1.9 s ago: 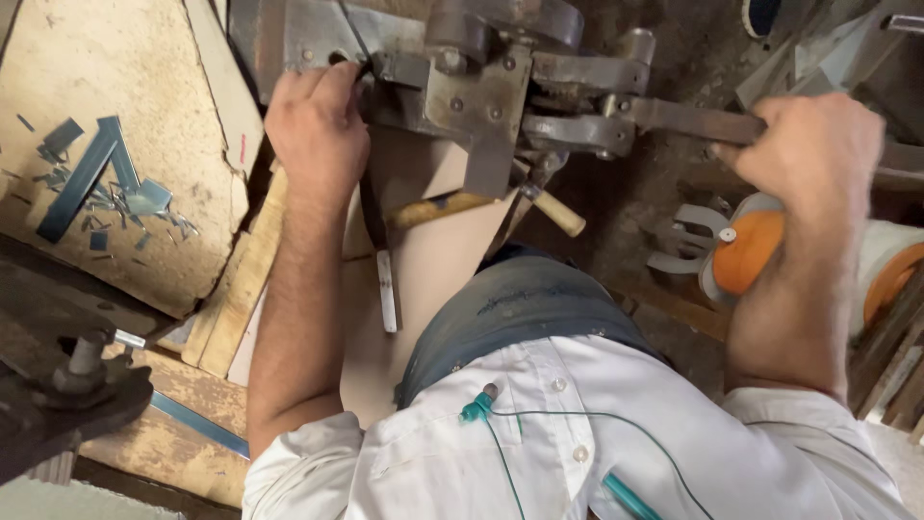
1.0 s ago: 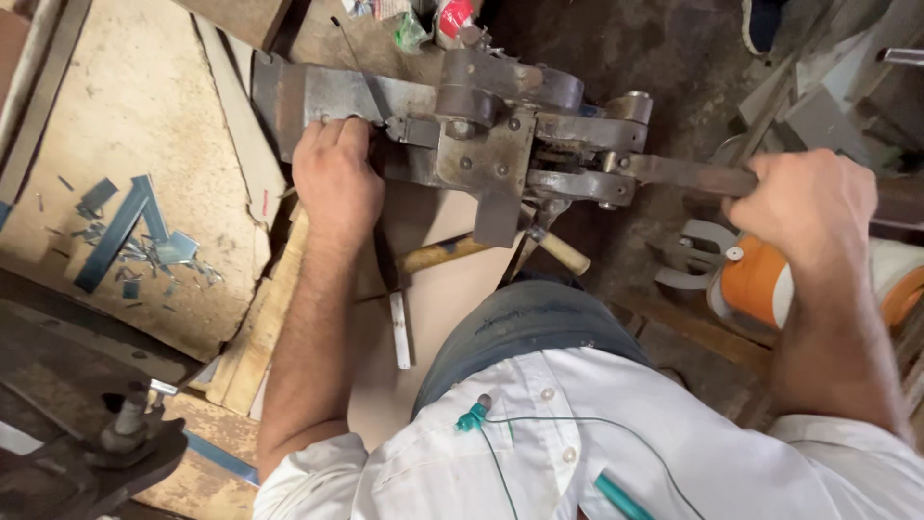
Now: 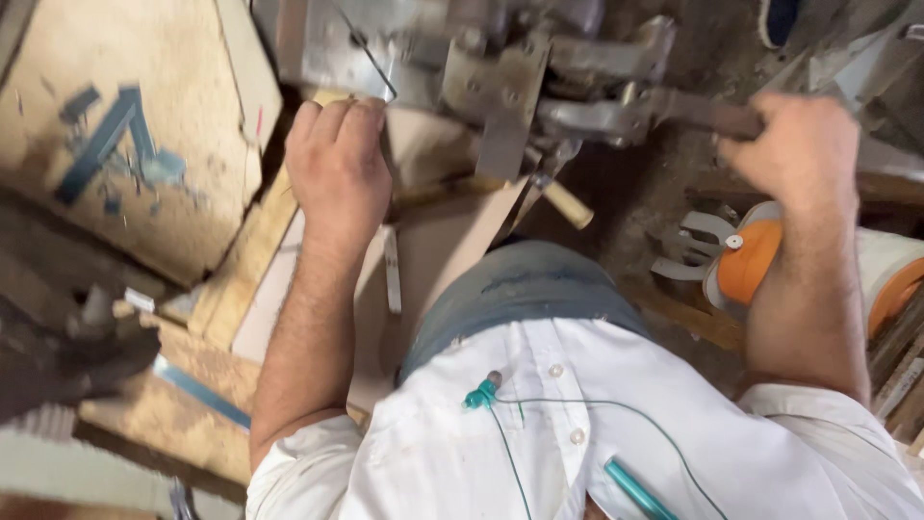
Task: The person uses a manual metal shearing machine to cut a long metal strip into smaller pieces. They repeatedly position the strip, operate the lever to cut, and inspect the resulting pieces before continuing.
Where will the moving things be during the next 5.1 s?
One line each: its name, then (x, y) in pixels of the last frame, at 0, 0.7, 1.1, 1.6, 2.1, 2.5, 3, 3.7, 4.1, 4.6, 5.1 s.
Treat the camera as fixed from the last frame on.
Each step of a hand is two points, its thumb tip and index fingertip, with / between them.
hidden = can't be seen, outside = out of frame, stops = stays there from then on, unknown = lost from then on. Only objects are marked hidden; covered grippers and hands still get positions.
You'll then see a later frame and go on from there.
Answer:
bent blue steel strip: (377, 69) (330, 320) (319, 299) (323, 273) (343, 261) (352, 251) (358, 168) (372, 1) outside outside outside
small white template block: (393, 274) (360, 287) (360, 307) (367, 309) (384, 293) (396, 286) (394, 257) stops
long steel machine lever: (794, 130) (593, 126) (593, 126) (593, 126) (593, 126) (593, 126) (593, 126) (810, 118) (833, 118) (815, 114) (806, 120)
left hand: (369, 121)/(379, 112) (349, 345)/(322, 331) (370, 327)/(325, 316) (353, 312)/(321, 295) (370, 298)/(341, 273) (372, 292)/(357, 268) (376, 302)/(380, 293) (345, 46)/(365, 36) (356, 12)/(355, 5) (345, 3)/(349, 2) (348, 8)/(348, 7)
right hand: (711, 142)/(752, 123) (396, 285)/(354, 264) (390, 304)/(361, 295) (401, 318)/(366, 306) (415, 314)/(386, 287) (427, 300)/(395, 283) (447, 237)/(424, 219) (713, 118)/(751, 107) (788, 127)/(810, 116) (774, 141)/(788, 112) (756, 147)/(780, 119)

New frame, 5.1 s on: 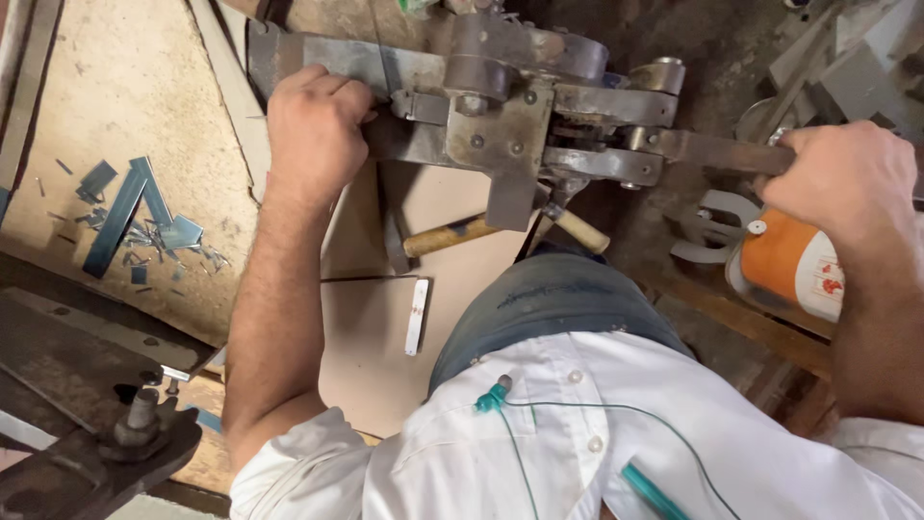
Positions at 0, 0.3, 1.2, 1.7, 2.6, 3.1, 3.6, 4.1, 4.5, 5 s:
bent blue steel strip: (385, 72) (370, 98) (377, 371) (377, 342) (380, 347) (371, 338) (375, 267) (371, 88) (362, 83) (370, 66)
small white template block: (416, 316) (416, 316) (420, 345) (429, 348) (438, 343) (435, 338) (423, 334) stops
long steel machine lever: (808, 165) (799, 174) (612, 221) (612, 221) (612, 221) (612, 221) (612, 221) (821, 142) (829, 143) (812, 153)
left hand: (356, 108)/(357, 109) (352, 142)/(360, 148) (417, 402)/(375, 386) (419, 368)/(381, 357) (410, 377)/(384, 352) (391, 367)/(382, 366) (394, 302)/(389, 289) (376, 131)/(381, 108) (388, 130)/(384, 104) (374, 122)/(387, 96)
right hand: (761, 188)/(782, 158) (753, 195)/(783, 173) (445, 355)/(408, 321) (448, 358)/(419, 354) (457, 380)/(430, 357) (448, 402)/(424, 365) (531, 291)/(539, 271) (744, 148)/(786, 133) (783, 150)/(825, 144) (777, 174)/(799, 156)

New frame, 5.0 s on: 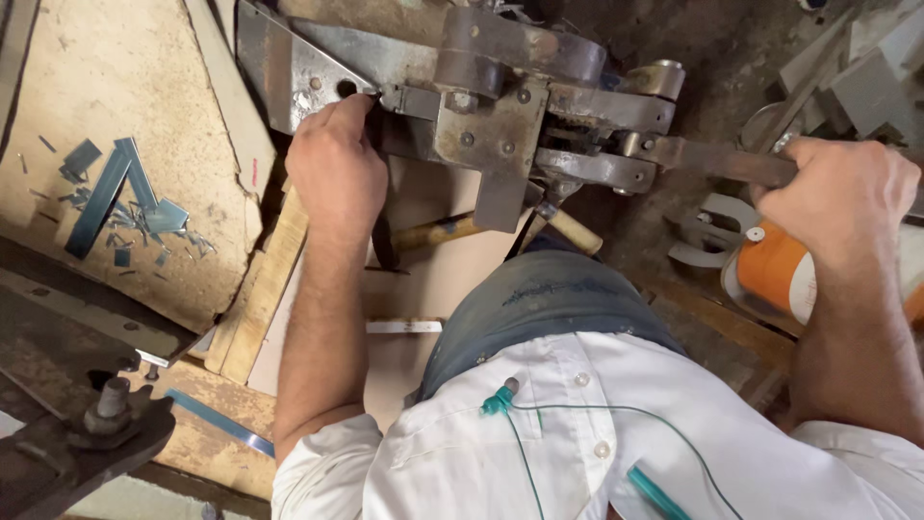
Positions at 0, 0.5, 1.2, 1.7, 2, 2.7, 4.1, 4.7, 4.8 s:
bent blue steel strip: (349, 74) (379, 80) (375, 106) (318, 335) (291, 381) (318, 345) (332, 346) stops
small white template block: (403, 326) (403, 326) (403, 326) (403, 326) (415, 340) (365, 340) (383, 343) (393, 338) (395, 335)
long steel machine lever: (801, 173) (821, 180) (819, 189) (748, 161) stops
left hand: (354, 130)/(367, 104) (356, 131)/(370, 113) (357, 162)/(383, 139) (332, 365)/(318, 362) (281, 417)/(289, 396) (312, 374)/(324, 344) (322, 374)/(345, 357) (332, 375)/(349, 350) (333, 373)/(350, 348)
right hand: (766, 189)/(790, 171) (775, 198)/(798, 172) (766, 208)/(795, 181) (471, 369)/(454, 339) (426, 366)/(413, 351) (364, 398)/(348, 366) (398, 396)/(391, 364) (400, 384)/(381, 365) (405, 378)/(387, 362)

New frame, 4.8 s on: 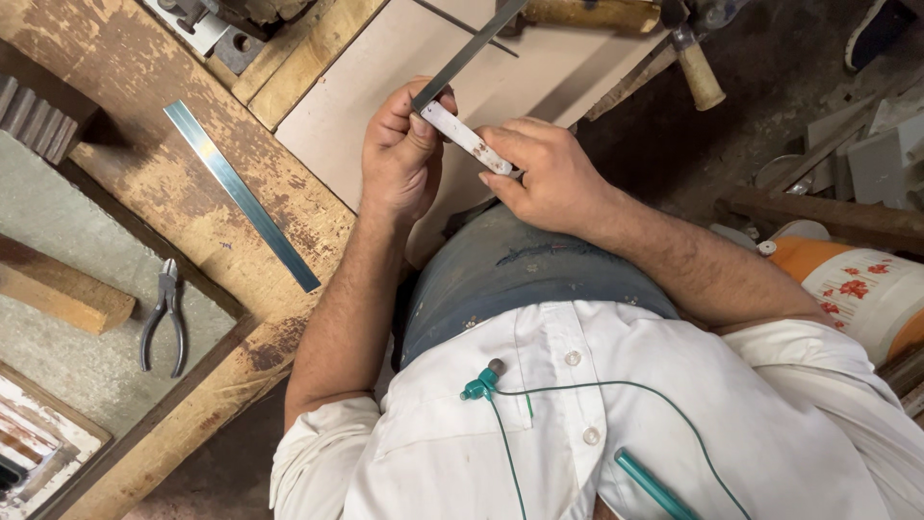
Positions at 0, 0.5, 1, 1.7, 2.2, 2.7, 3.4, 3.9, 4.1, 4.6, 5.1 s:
bent blue steel strip: (445, 75) (451, 61) (604, 27) outside outside outside outside outside (355, 18) (440, 66) (451, 71)
small white template block: (466, 139) (468, 128) (525, 108) hidden hidden hidden hidden (418, 33) (337, 122) (441, 139) (460, 141)
wooden-handled hammer: (563, 10) (563, 10) (566, 92) outside outside outside outside (650, 173) (540, 145) (554, 52) (554, 52)
left hand: (421, 116)/(445, 103) (456, 125)/(460, 100) (541, 80)/(580, 57) outside outside outside outside (440, 46)/(472, 31) (325, 135)/(356, 106) (425, 138)/(448, 113) (416, 111)/(425, 101)
right hand: (484, 179)/(478, 147) (516, 121)/(538, 51) (592, 155)/(586, 117) (856, 281)/(908, 262) outside outside outside (638, 218)/(633, 154) (568, 189)/(540, 148) (457, 195)/(462, 119) (469, 190)/(462, 126)

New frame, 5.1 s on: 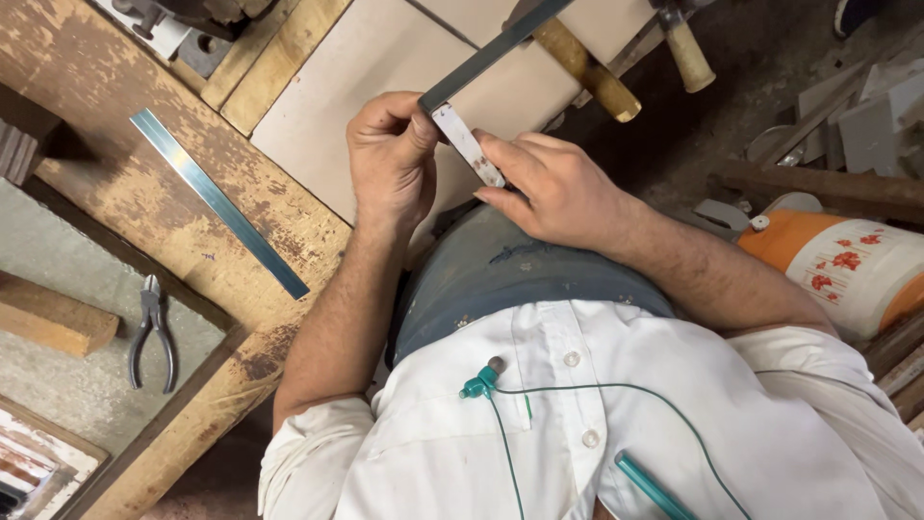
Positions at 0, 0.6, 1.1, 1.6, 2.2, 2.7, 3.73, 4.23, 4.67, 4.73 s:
bent blue steel strip: (459, 77) (445, 85) (440, 92) (450, 86) (461, 95) (449, 87) hidden hidden hidden hidden
small white template block: (468, 146) (472, 131) (445, 132) (442, 140) (424, 170) (405, 174) (377, 460) stops
wooden-handled hammer: (566, 51) (566, 51) (566, 51) (566, 51) (566, 51) (566, 51) (606, 50) (565, 132) (423, 116) (419, 108)
left hand: (424, 120)/(432, 108) (429, 131)/(436, 123) (441, 160)/(427, 109) (444, 135)/(436, 92) (443, 144)/(432, 98) (427, 134)/(422, 128) unknown
right hand: (480, 198)/(473, 134) (517, 154)/(493, 120) (517, 162)/(486, 122) (502, 204)/(478, 131) (501, 219)/(475, 150) (486, 226)/(466, 156) (594, 91)/(618, 59) (522, 165)/(527, 105) (331, 111)/(332, 74) (333, 124)/(329, 83)

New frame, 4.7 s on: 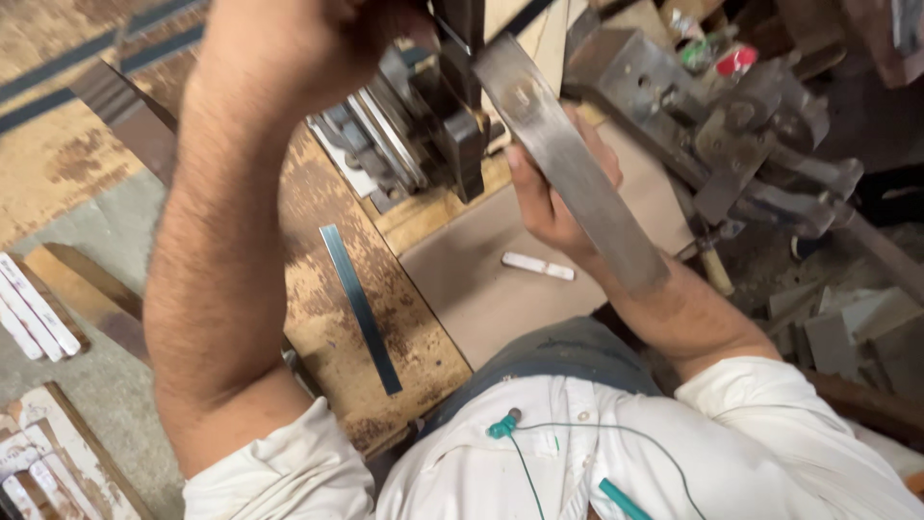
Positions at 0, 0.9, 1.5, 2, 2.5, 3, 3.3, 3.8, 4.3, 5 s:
bent blue steel strip: hidden (538, 71) (532, 72) (538, 70) (498, 80) (464, 211) (457, 189) (492, 172) (518, 176) (527, 196)
small white template block: (539, 266) (539, 266) (539, 266) (539, 266) (539, 266) (539, 266) (551, 191) (586, 166) (584, 187) (583, 192)
wooden-handled hammer: (563, 156) (565, 192) (542, 209) (566, 224) (620, 144) (578, 174) (597, 179) stops
right hand: (517, 154)/(524, 135) (522, 180)/(525, 161) (521, 187)/(535, 161) (520, 183)/(527, 158) (578, 208)/(602, 151) (586, 214)/(590, 186) (528, 254)/(524, 228) (511, 236)/(523, 198) (507, 272)/(524, 211) (533, 279)/(534, 229)

